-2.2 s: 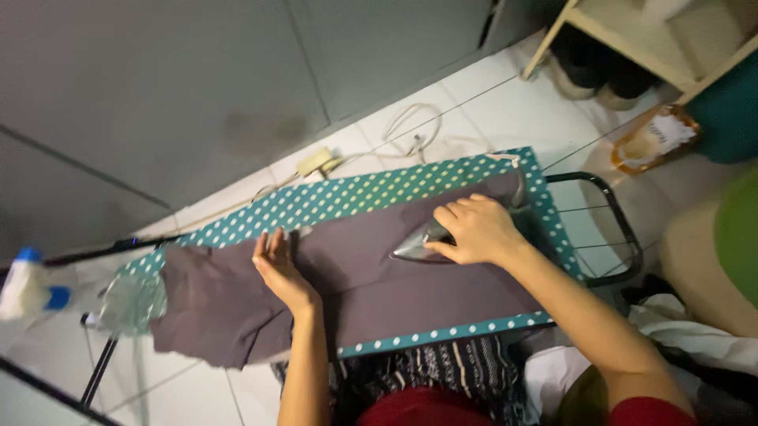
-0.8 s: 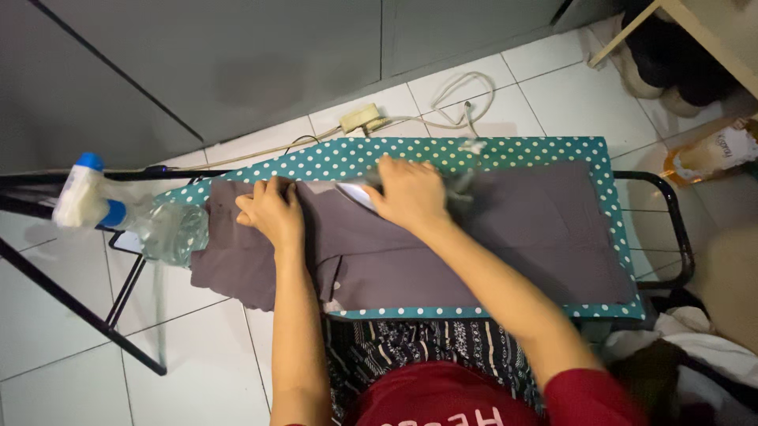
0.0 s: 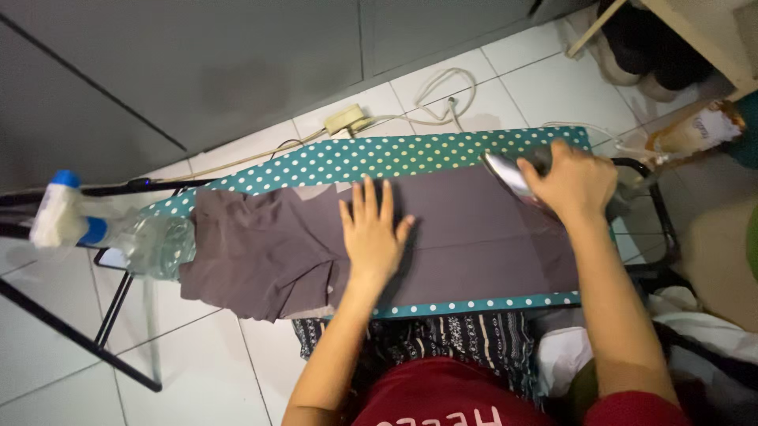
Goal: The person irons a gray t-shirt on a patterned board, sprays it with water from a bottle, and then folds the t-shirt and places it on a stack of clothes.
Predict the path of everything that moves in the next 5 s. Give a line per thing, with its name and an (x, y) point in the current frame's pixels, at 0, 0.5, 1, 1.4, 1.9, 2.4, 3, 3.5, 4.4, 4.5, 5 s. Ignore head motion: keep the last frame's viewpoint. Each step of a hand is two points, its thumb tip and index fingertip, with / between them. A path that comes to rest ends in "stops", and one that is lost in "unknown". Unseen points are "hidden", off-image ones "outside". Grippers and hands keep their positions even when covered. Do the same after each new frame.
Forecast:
gray clothes iron: (540, 185) (442, 150) (446, 155) (451, 156) (451, 156) (451, 156) (451, 156) (451, 156) (396, 197) (376, 194) (403, 187)
gray t-shirt: (400, 243) (400, 243) (400, 243) (400, 243) (394, 236) (453, 247) (478, 244) (488, 238) (480, 248) (483, 249) (484, 243)
left hand: (409, 218)/(382, 184) (417, 227)/(379, 193) (418, 228)/(374, 196) (417, 229)/(374, 196) (416, 230)/(378, 195) (489, 245)/(457, 202) (364, 201)/(332, 186) (302, 178)/(294, 179) (409, 291)/(407, 283) (417, 298)/(416, 287) (328, 277)/(311, 284)
right hand: (521, 165)/(556, 161) (416, 145)/(437, 122) (425, 165)/(437, 132) (549, 152)/(567, 150) (567, 175)/(591, 183) (630, 192)/(664, 184) (532, 202)/(565, 168) (422, 170)/(435, 128) (358, 199)/(377, 171) (334, 196)/(354, 171) (382, 252)/(382, 236)

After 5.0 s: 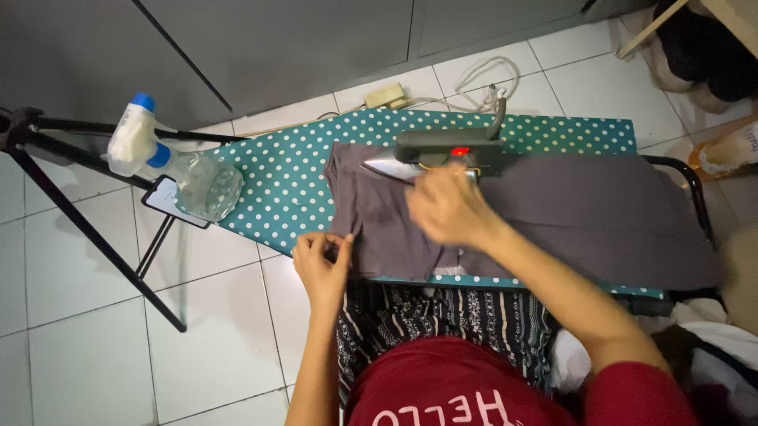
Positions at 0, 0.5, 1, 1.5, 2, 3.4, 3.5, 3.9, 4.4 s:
gray clothes iron: (438, 155) (438, 155) (428, 154) (371, 174) (404, 210) (459, 130) (459, 123) (463, 115) (463, 115)
left hand: (351, 237)/(334, 242) (344, 258)/(328, 240) (414, 285)/(420, 253) (429, 278)/(422, 267) (330, 262)/(325, 274) (357, 175)/(358, 179) (353, 155)/(354, 164) (348, 163)/(348, 168) (352, 161)/(325, 147)
right hand: (409, 216)/(411, 200) (433, 277)/(442, 269) (401, 153)/(429, 129) (335, 173)/(369, 153) (373, 203)/(411, 192) (433, 129)/(473, 104) (433, 123)/(473, 100) (439, 128)/(466, 122) (447, 173)/(458, 157)

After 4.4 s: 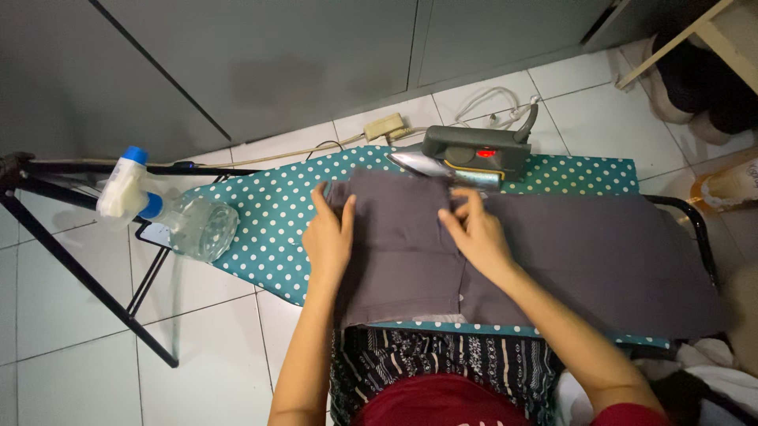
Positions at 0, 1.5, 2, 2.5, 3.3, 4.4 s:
gray clothes iron: (464, 156) (383, 205) (421, 212) (407, 228) (411, 180) (432, 170)
gray t-shirt: (519, 258) (507, 259) (510, 260) (509, 260) (515, 260) (475, 267)
left hand: (350, 200)/(323, 186) (328, 245)/(302, 219) (323, 244)/(295, 228) (321, 244)/(293, 231) (332, 222)/(308, 206) (291, 238)/(293, 216)
right hand: (446, 211)/(458, 194) (354, 204)/(385, 188) (395, 207)/(426, 187) (381, 228)/(411, 210) (385, 174)/(416, 156) (427, 167)/(425, 142)

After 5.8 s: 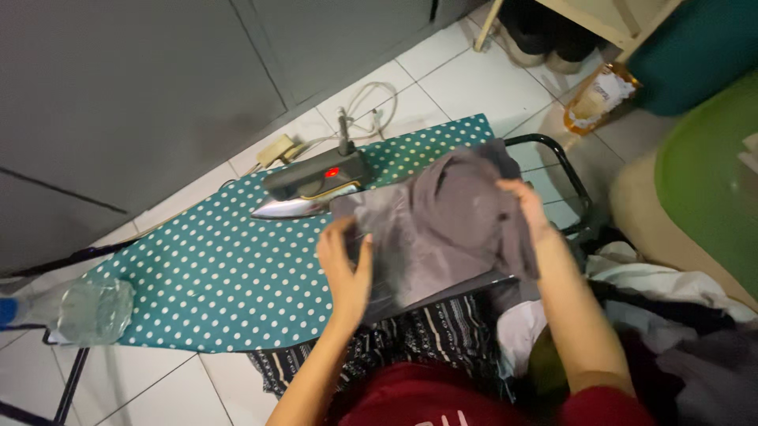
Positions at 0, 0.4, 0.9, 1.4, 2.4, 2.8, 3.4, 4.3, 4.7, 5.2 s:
gray t-shirt: (436, 231) (442, 230) (384, 247) (388, 242) (384, 247) (390, 245) (388, 242) (384, 251) (383, 258) (378, 260)
left hand: (370, 238)/(352, 218) (364, 235)/(345, 228) (298, 264)/(273, 255) (359, 324)/(346, 285) (330, 271)/(304, 250) (341, 279)/(307, 252) (397, 297)/(396, 279) (287, 249)/(277, 251) (286, 262)/(279, 276) (280, 253)/(274, 254)
right hand: (503, 183)/(482, 189) (522, 179)/(504, 188) (444, 208)/(433, 213) (480, 238)/(475, 171) (423, 184)/(420, 167) (464, 184)/(474, 177) (499, 257)/(498, 231) (449, 164)/(460, 145) (443, 167)/(448, 162) (425, 156)/(435, 152)

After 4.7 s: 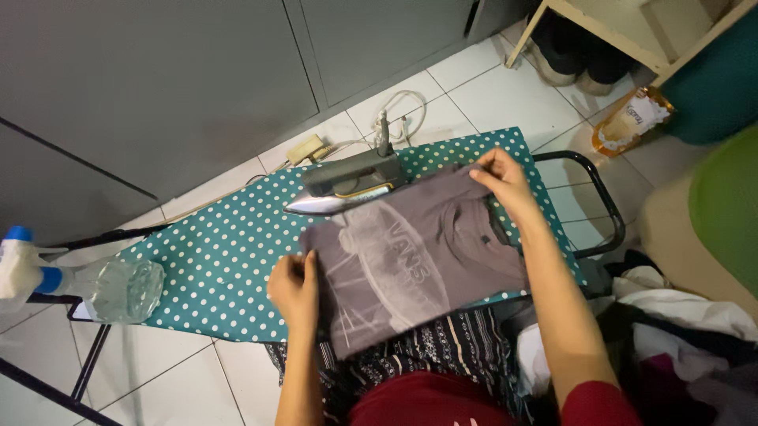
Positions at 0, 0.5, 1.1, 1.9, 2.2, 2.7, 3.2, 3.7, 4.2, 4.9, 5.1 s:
gray clothes iron: (351, 185) (351, 185) (351, 185) (359, 220) (370, 190) (289, 220) (376, 181) (362, 165) (367, 166) (376, 172) (382, 167)
gray t-shirt: (411, 257) (406, 258) (399, 261) (351, 258) stops
left hand: (312, 254)/(304, 267) (306, 244)/(301, 245) (310, 243)/(302, 238) (271, 221)/(265, 221) (268, 218)/(262, 216) (254, 277)/(254, 283) (425, 272)/(431, 258) (424, 264)/(416, 244) (414, 231)/(401, 228) (404, 228)/(396, 233) (398, 237)/(389, 238)
right hand: (473, 173)/(478, 168) (457, 161)/(467, 157) (421, 149)/(433, 135) (342, 235)/(360, 205) (344, 195)/(363, 168) (260, 231)/(273, 203) (352, 184)/(369, 158) (330, 162)/(356, 136) (344, 173)/(364, 144) (355, 178)/(373, 148) (364, 172)/(381, 143)

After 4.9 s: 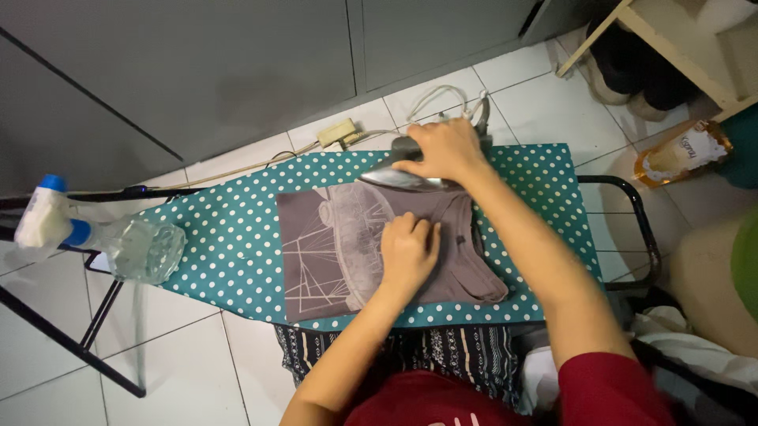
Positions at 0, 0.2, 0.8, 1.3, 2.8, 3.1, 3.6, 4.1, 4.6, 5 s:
gray clothes iron: (422, 164) (428, 160) (418, 190) (344, 206) (436, 254) (487, 225) (545, 226) (545, 226) (545, 226) (546, 189)
gray t-shirt: (381, 248) (381, 248) (381, 248) (381, 248) (381, 248) (381, 248) (391, 247) (298, 201) (399, 234) (401, 234)
left hand: (439, 225)/(430, 229) (432, 234)/(422, 234) (393, 243)/(387, 242) (294, 271)/(284, 296) (347, 252)/(326, 225) (349, 254)/(318, 225) (309, 240)/(313, 234) (347, 206)/(342, 162) (500, 262)/(494, 242) (530, 295)/(532, 267)
right hand: (396, 167)/(419, 139) (406, 162)/(427, 135) (402, 201)/(417, 170) (310, 199)/(338, 176) (406, 262)/(443, 248) (464, 196)/(503, 198) (457, 207)/(481, 179) (394, 198)/(350, 198) (502, 222)/(536, 187) (540, 167)/(571, 159)

